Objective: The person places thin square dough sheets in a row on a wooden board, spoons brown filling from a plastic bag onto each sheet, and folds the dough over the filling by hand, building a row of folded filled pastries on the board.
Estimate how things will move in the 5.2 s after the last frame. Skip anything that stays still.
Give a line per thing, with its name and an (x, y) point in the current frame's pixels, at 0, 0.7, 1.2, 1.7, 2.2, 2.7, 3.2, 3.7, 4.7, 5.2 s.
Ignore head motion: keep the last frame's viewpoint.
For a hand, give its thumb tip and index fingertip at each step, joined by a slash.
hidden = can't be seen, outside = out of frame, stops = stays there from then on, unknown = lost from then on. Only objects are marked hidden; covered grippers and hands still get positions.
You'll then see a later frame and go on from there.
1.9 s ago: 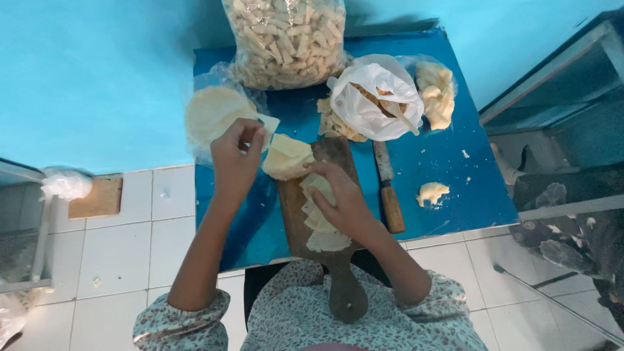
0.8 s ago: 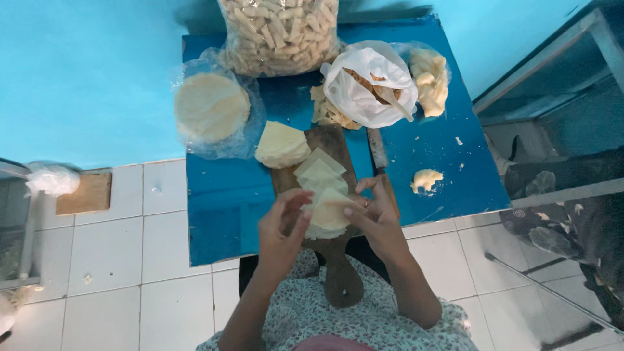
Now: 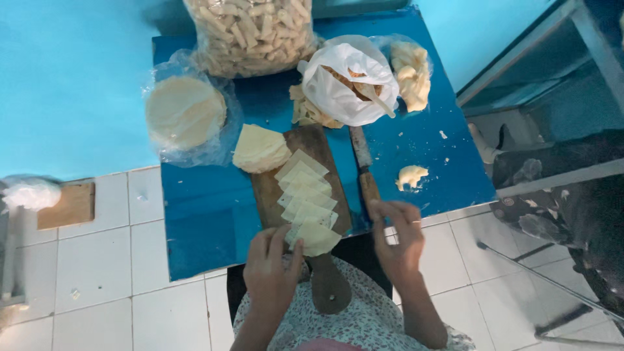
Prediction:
left hand: (299, 242)/(287, 228) (283, 237)/(276, 227) (315, 263)/(305, 238) (313, 263)/(300, 241) (313, 265)/(299, 241) (307, 252)/(292, 224) (303, 239)/(288, 210) (300, 237)/(288, 210) (296, 229)/(288, 204) (295, 214)/(287, 192)
right hand: (377, 219)/(375, 205) (424, 202)/(412, 189) (337, 230)/(310, 218) (329, 229)/(304, 214) (331, 229)/(307, 213) (328, 225)/(298, 203) (325, 207)/(297, 188) (324, 208)/(300, 188) (414, 191)/(402, 181) (320, 199)/(296, 181)

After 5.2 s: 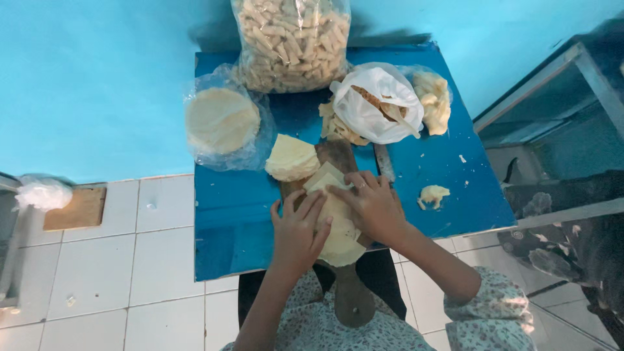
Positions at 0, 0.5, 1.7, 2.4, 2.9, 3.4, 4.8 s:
small plastic spoon: (404, 122) (404, 122) (404, 122) (420, 110) (424, 114) (445, 115) (362, 248)
left hand: (330, 218)/(322, 197) (328, 219)/(322, 197) (327, 219)/(322, 198) (328, 222)/(323, 203) (311, 251)/(303, 236) (329, 260)/(311, 247) (325, 267)/(321, 256)
right hand: (352, 206)/(331, 186) (356, 218)/(331, 189) (353, 183)/(333, 162) (425, 111)/(439, 101) (439, 109)/(454, 97) (473, 117)/(487, 108) (400, 254)/(408, 251)

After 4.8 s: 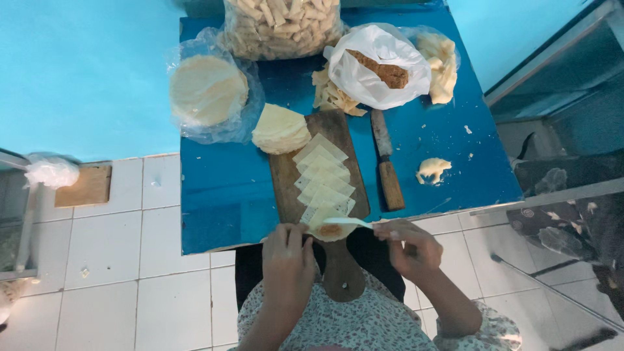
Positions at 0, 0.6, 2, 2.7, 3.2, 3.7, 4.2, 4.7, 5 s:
thin dough sheet: (330, 233) (330, 233) (327, 219) stops
small plastic spoon: (350, 223) (404, 81) (405, 89) stops
left hand: (310, 242)/(304, 231) (310, 235)/(308, 227) (321, 232)/(320, 220) (322, 246)/(323, 229) (321, 237)/(324, 226) (317, 229)/(320, 224) stops
right hand: (389, 229)/(396, 227) (422, 84)/(431, 64) (333, 236)/(344, 228) (339, 229)/(349, 215) (338, 231)/(344, 216) (336, 232)/(339, 217) (337, 224)/(337, 207) (339, 221)/(337, 206) (336, 228)/(339, 207)

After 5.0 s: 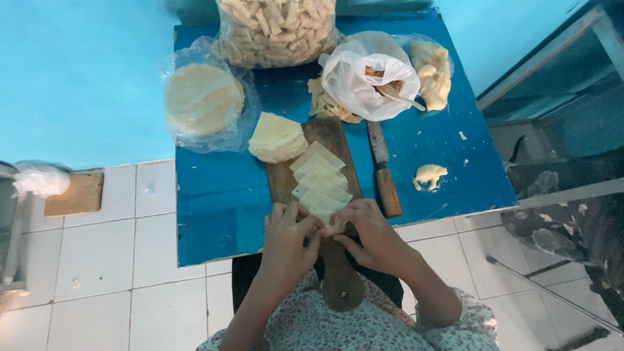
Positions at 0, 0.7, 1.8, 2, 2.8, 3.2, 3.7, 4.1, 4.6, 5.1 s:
right hand: (336, 239)/(338, 218) (338, 234)/(340, 219) (343, 244)/(345, 234) (342, 240)/(342, 231) (336, 231)/(341, 221) (333, 236)/(334, 223) (333, 226)/(329, 207) (338, 225)/(333, 205) (338, 229)/(333, 218) (339, 238)/(338, 227)

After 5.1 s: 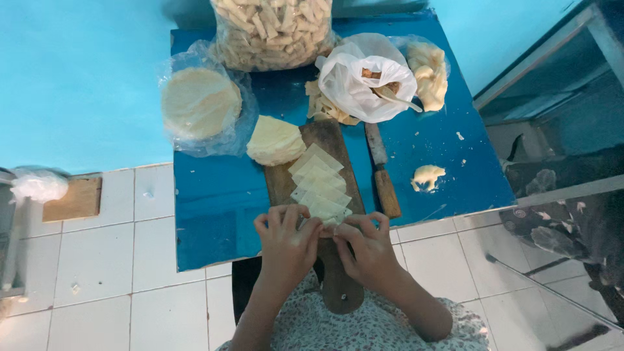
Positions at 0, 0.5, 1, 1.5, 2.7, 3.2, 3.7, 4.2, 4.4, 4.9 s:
thin dough sheet: (328, 230) (323, 229) (316, 226) (318, 210) hidden hidden hidden hidden hidden hidden
thin dough sheet: (325, 211) (325, 211) (325, 211) (325, 211) (325, 211) (326, 220) (332, 214) (331, 215) (332, 217) (327, 223)
small plastic spoon: (398, 98) (398, 98) (398, 98) (398, 98) (398, 98) (398, 98) (398, 98) (396, 96) (398, 92) (404, 80)
left hand: (318, 227)/(316, 223) (314, 228)/(311, 209) (314, 228)/(298, 198) (314, 230)/(297, 197) unknown
right hand: (338, 240)/(337, 229) (335, 238)/(330, 226) (327, 227)/(323, 219) (330, 212)/(334, 192) (363, 199)/(365, 182) (347, 219)/(353, 201) (393, 130)/(407, 112) (406, 91)/(428, 76) (400, 91)/(425, 75) (413, 72)/(436, 36)

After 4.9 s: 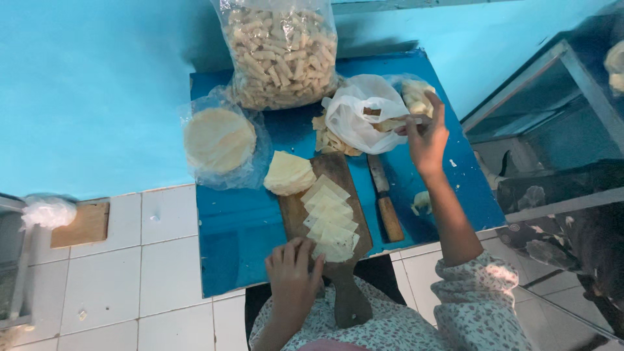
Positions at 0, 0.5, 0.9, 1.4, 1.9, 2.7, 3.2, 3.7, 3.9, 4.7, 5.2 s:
small plastic spoon: (402, 122) (410, 138) (365, 222) (357, 239) (365, 222) (402, 132) stops
left hand: (322, 258)/(311, 243) (327, 261)/(319, 251) (328, 257)/(318, 246) (329, 252)/(312, 235) (326, 252)/(325, 242) (327, 261)/(315, 234) (328, 258)/(316, 229) (328, 261)/(318, 233) (337, 262)/(332, 239) (345, 259)/(341, 243) (344, 260)/(342, 249)
right hand: (409, 117)/(427, 89) (436, 134)/(452, 112) (389, 208)/(393, 183) (379, 237)/(383, 221) (394, 226)/(405, 209) (364, 236)/(372, 213) (358, 241)/(366, 218) (362, 250)/(371, 224) (363, 248)/(370, 225) (350, 258)/(359, 240) (350, 260)/(356, 245)

